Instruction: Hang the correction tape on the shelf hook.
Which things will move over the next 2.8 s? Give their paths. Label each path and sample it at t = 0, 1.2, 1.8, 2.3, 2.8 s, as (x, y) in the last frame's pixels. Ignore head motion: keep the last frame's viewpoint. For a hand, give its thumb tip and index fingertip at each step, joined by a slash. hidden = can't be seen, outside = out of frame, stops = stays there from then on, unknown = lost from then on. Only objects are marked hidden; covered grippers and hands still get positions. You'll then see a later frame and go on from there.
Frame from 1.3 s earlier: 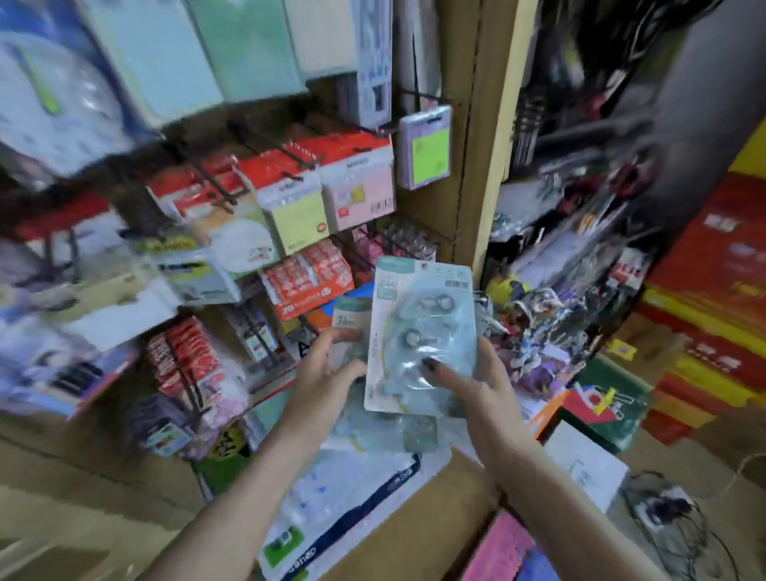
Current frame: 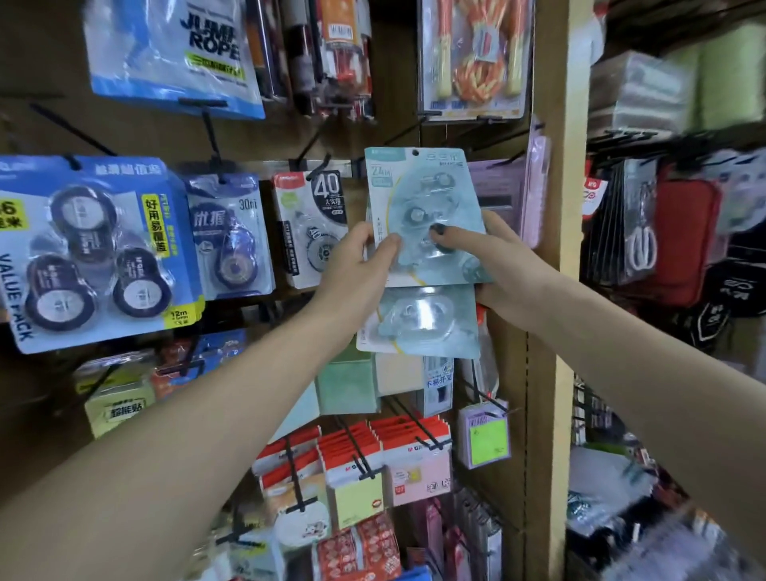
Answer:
light teal correction tape pack: (425, 217) (384, 223) (371, 195) hidden hidden
light teal correction tape pack: (419, 311) (393, 311) (391, 265) (420, 222) (417, 226)
left hand: (395, 234)/(400, 248) (375, 269)/(365, 280) (375, 220)/(374, 223) (409, 199)/(400, 190) (406, 207)/(393, 195)
right hand: (432, 234)/(443, 217) (380, 257)/(397, 264) (425, 200)/(421, 225) (433, 231)/(428, 207) (427, 227)/(417, 208)

